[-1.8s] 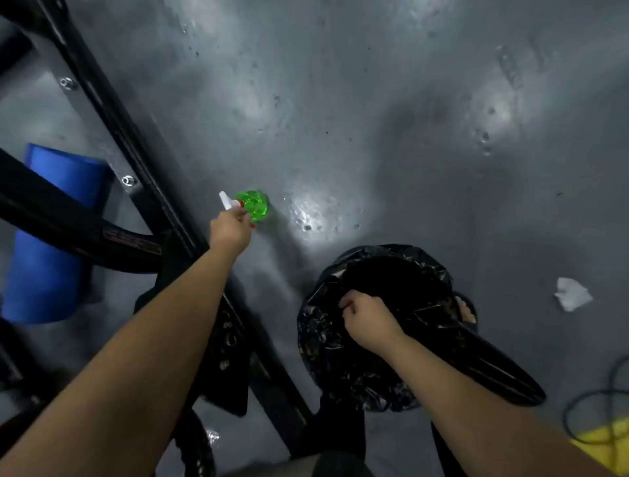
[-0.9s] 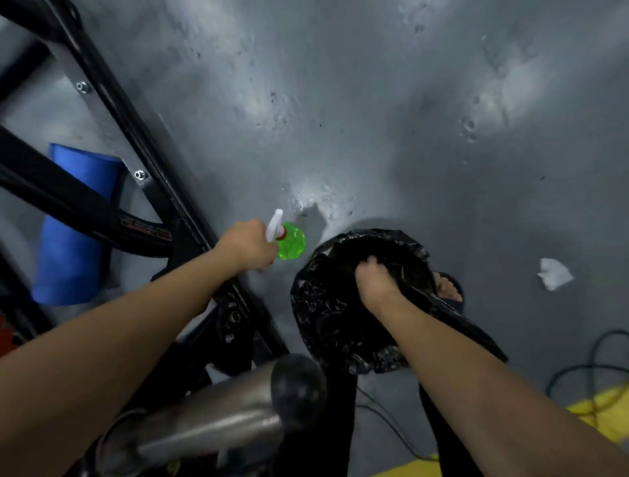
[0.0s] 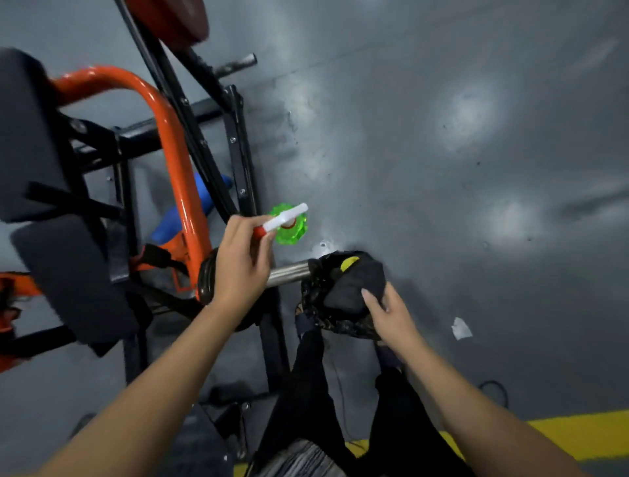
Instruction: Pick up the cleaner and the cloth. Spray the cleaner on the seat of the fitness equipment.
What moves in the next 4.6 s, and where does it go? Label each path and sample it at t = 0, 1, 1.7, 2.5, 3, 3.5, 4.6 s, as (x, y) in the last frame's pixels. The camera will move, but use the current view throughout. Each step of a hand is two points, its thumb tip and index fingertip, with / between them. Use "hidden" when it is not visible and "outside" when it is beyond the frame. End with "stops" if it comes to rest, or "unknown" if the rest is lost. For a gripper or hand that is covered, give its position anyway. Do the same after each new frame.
green spray bottle: (288, 223) outside outside outside outside outside (15, 338)
black and yellow cloth: (354, 285) outside outside outside outside outside outside
left hand: (267, 232)/(270, 223) outside outside outside outside outside outside
right hand: (363, 292)/(364, 277) outside outside outside outside outside (17, 292)/(23, 304)

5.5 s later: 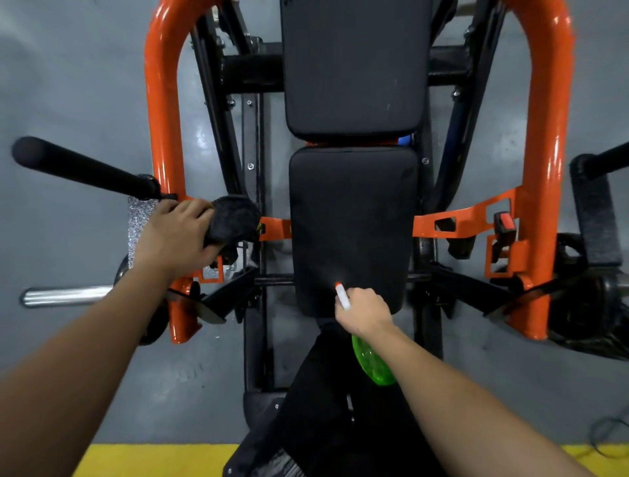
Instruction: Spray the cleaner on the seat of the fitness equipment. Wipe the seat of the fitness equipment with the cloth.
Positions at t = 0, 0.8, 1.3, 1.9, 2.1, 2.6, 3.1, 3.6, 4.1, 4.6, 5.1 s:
green spray bottle: (371, 356) (391, 322) (372, 247) (329, 191) (329, 192) (293, 169) (262, 187) (267, 189) (269, 180) stops
black and yellow cloth: (230, 221) (232, 220) (312, 243) (351, 258) (342, 240) (360, 207) (361, 204) (367, 204) (368, 199) (382, 173) (375, 177)
left hand: (217, 241)/(205, 225) (223, 238)/(208, 222) (307, 258)/(306, 221) (344, 209)/(358, 189) (333, 190)/(329, 180) (295, 167)/(286, 161) (288, 162)/(275, 169) (279, 162)/(270, 174) stops
right hand: (343, 299)/(348, 309) (376, 269)/(378, 273) (365, 192)/(366, 191) (307, 187)/(306, 166) (328, 208)/(349, 182) (379, 191)/(390, 171) (352, 209)/(359, 160) (386, 178)/(375, 180) (372, 212)/(380, 186) (407, 168)/(404, 149) (374, 189)/(395, 164)

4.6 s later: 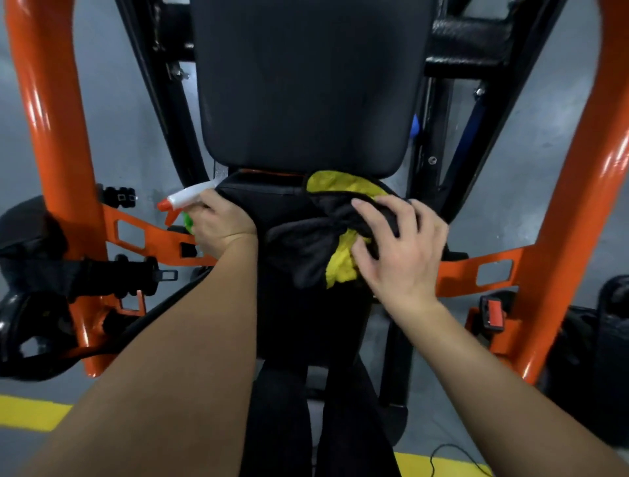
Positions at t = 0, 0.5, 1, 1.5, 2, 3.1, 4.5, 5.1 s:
green spray bottle: (189, 210) (189, 208) (192, 204) (193, 209) (195, 211) (195, 201) outside (616, 367)
black and yellow cloth: (332, 231) (327, 228) (333, 229) (293, 284) (318, 211) (316, 227) outside outside
left hand: (193, 193)/(192, 197) (191, 193)/(196, 195) (194, 194)/(195, 196) (196, 193)/(200, 197) (196, 191)/(203, 198) (201, 190)/(201, 196) outside outside
right hand: (369, 228)/(367, 203) (323, 245)/(358, 213) (343, 229)/(370, 213) (293, 296)/(319, 279) (313, 222)/(344, 218) (315, 227)/(348, 220) outside outside

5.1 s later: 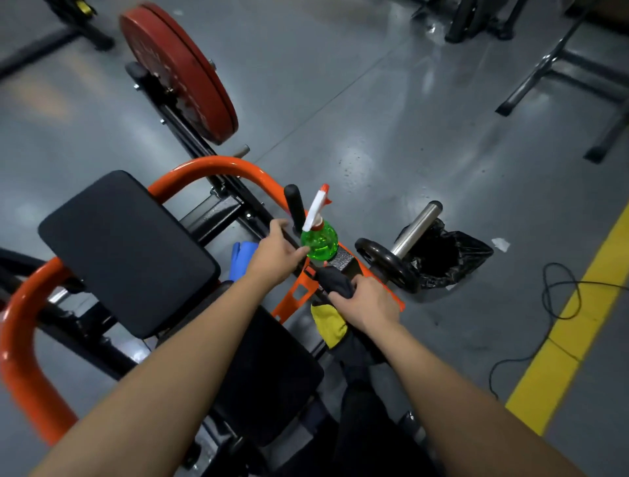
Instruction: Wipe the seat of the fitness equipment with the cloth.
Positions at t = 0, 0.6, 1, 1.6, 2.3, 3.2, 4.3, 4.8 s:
black and yellow cloth: (332, 307) (214, 323) (209, 310) (240, 323) (228, 306) (244, 326) (265, 337) (254, 328)
left hand: (307, 250)/(289, 231) (148, 334)/(140, 343) (144, 331)/(156, 338) (144, 332)/(162, 339) (143, 331)/(162, 339) (143, 331)/(161, 333) (145, 330)/(157, 334) (145, 330)/(153, 336)
right hand: (332, 292)/(350, 296) (218, 316)/(222, 296) (206, 317)/(216, 294) (245, 335)/(246, 317) (222, 307)/(237, 301) (238, 325)/(258, 321) (265, 339)/(282, 333) (251, 330)/(266, 325)

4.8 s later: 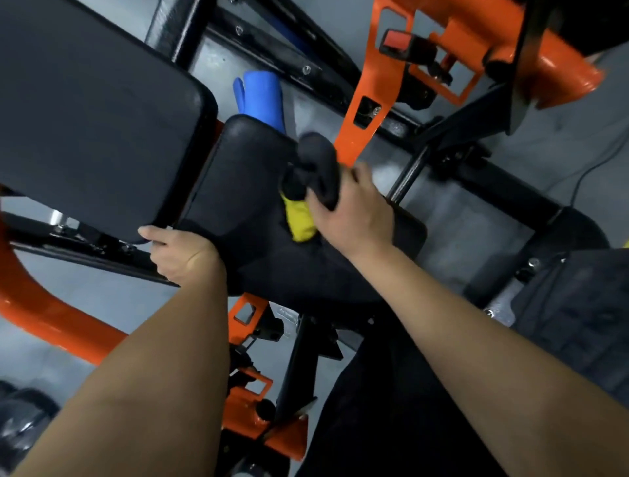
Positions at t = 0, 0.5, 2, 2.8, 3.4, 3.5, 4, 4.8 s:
black and yellow cloth: (311, 189) (399, 269) (328, 248) (333, 271) (262, 206) (294, 241) (211, 206) (157, 192)
left hand: (137, 231)/(163, 235) (137, 231)/(164, 233) (136, 231)/(169, 230) (140, 231)/(169, 230) (138, 230)/(167, 231) (139, 229)/(170, 230) (138, 229)/(172, 230) (144, 228)/(175, 228)
right hand: (308, 192)/(330, 178) (400, 254)/(420, 245) (336, 256)/(332, 231) (340, 282)/(339, 258) (264, 205)/(268, 178) (292, 244)/(300, 218) (211, 205)/(214, 173) (150, 184)/(157, 151)

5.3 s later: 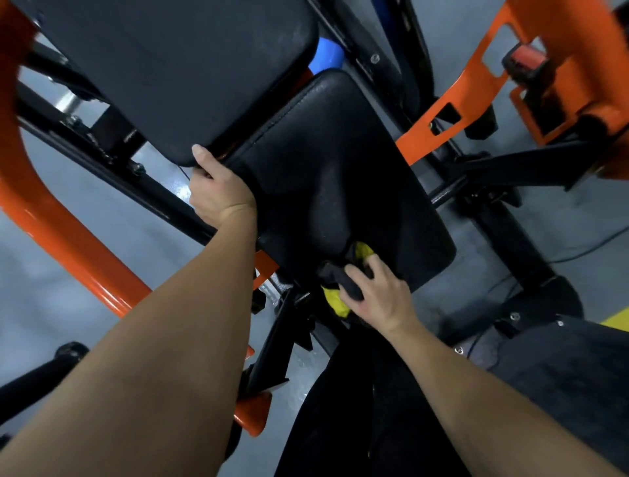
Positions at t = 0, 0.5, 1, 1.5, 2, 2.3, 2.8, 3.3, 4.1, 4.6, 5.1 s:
black and yellow cloth: (342, 281) (302, 232) (339, 265) (332, 253) (233, 191) (213, 218) (232, 177) (241, 243) (227, 199) (293, 268) (251, 229)
left hand: (191, 152)/(227, 172) (192, 148)/(216, 164) (194, 152)/(216, 168) (191, 145)/(225, 172) (191, 174)/(195, 174) (132, 167)/(103, 117) (186, 167)/(122, 91) (192, 169)/(125, 99) (190, 165)/(133, 99) (218, 214)/(215, 204) (228, 177)/(222, 210)
right hand: (343, 286)/(350, 270) (303, 244)/(311, 224) (343, 261)/(356, 249) (333, 257)/(347, 243) (223, 176)/(247, 156) (213, 244)/(217, 209) (231, 182)/(250, 156) (264, 262)/(248, 237) (223, 189)/(242, 168) (293, 287)/(310, 265) (244, 226)/(265, 199)

